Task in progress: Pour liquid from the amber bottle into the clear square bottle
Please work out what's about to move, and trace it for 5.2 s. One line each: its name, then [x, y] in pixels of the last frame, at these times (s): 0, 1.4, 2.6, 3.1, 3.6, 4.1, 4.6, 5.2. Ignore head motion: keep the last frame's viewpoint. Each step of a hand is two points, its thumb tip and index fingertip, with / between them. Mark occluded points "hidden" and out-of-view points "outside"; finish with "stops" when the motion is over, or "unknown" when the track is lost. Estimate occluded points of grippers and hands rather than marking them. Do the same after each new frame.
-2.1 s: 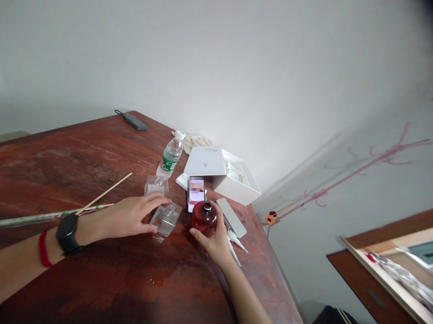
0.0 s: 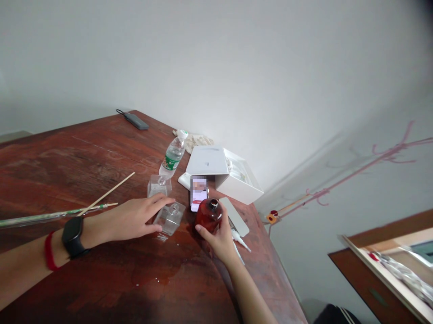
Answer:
left hand: [158, 226]/[173, 203] [166, 237]/[179, 198] [170, 239]/[180, 205] stops
right hand: [196, 226]/[212, 201] [194, 229]/[212, 202] [204, 230]/[201, 207] [209, 231]/[203, 207] stops

